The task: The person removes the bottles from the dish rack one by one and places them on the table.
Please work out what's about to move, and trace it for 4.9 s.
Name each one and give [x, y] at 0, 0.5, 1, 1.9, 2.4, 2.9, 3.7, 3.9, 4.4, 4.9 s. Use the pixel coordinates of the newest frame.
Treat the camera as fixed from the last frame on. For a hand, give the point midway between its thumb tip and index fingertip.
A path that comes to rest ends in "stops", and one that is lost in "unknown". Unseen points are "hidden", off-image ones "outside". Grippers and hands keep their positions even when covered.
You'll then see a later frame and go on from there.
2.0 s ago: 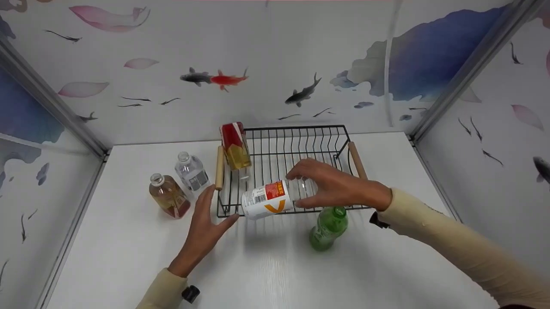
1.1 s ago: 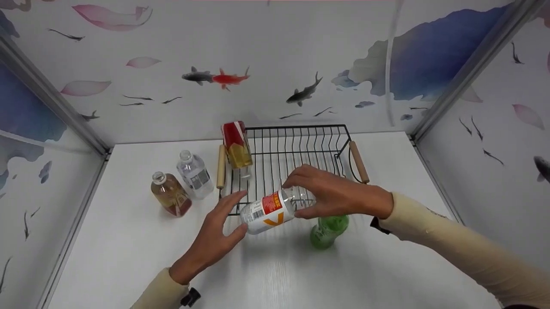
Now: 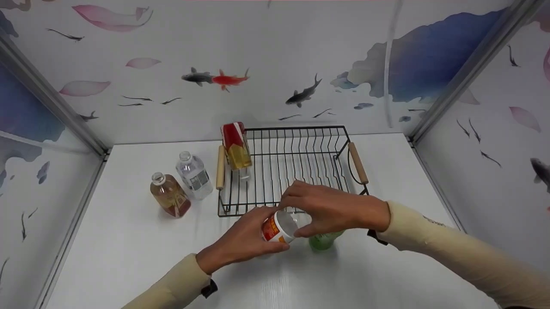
clear bottle with white and orange label: [280, 227] [285, 228] [286, 229] [292, 231] stops
left hand: [293, 228] [293, 230] [293, 230] [302, 231] [300, 231] [292, 233] [266, 241] [261, 238] [243, 222] [235, 209]
right hand: [292, 225] [291, 228] [292, 215] [300, 192] [303, 187] [306, 183] [305, 176] [304, 174] [296, 172] [286, 167]

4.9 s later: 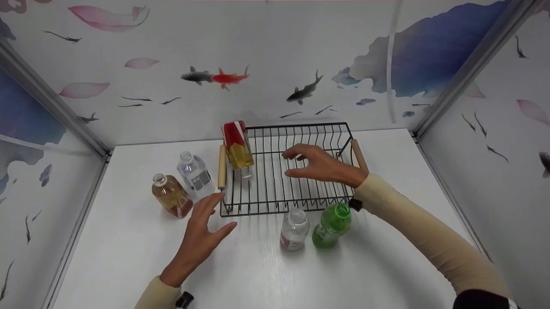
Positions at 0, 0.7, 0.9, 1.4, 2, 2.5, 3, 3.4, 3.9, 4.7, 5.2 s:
bottle with red and gold label: [238, 148] [238, 148] [238, 148] [238, 148] [238, 148] [238, 148] [238, 148] [237, 146] [237, 147] [250, 140] [261, 144]
left hand: [237, 209] [236, 198] stops
right hand: [288, 166] [279, 163] [277, 161] [273, 162] [269, 163] [265, 157] [256, 156] [249, 156] [246, 156] [262, 151] [275, 155]

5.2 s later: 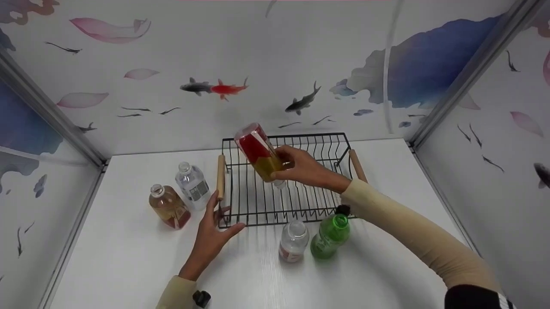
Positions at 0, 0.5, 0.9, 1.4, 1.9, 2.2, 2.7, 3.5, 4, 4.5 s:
bottle with red and gold label: [260, 154] [266, 157] [265, 168] [267, 180] [268, 193] [267, 198] [261, 206] [261, 216] [260, 222] [257, 224]
left hand: [236, 207] [236, 207] [236, 206] [235, 207] [234, 206] [227, 203] [229, 199] [262, 218] [269, 222] [264, 225]
right hand: [274, 166] [280, 168] [282, 177] [286, 185] [285, 190] [285, 193] [281, 200] [276, 215] [272, 220] [269, 220]

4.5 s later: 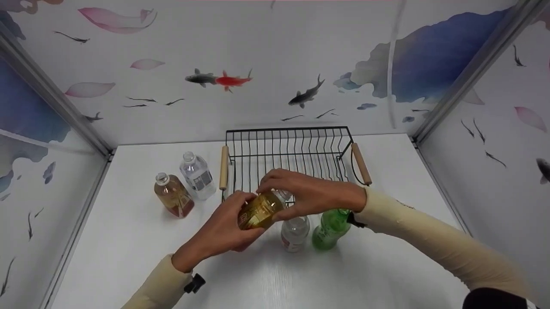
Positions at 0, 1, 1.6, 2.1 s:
bottle with red and gold label: [260, 212] [204, 221] [202, 219] [203, 214]
left hand: [266, 214] [210, 216] [206, 216] [207, 211]
right hand: [270, 209] [286, 179] [289, 175] [299, 175]

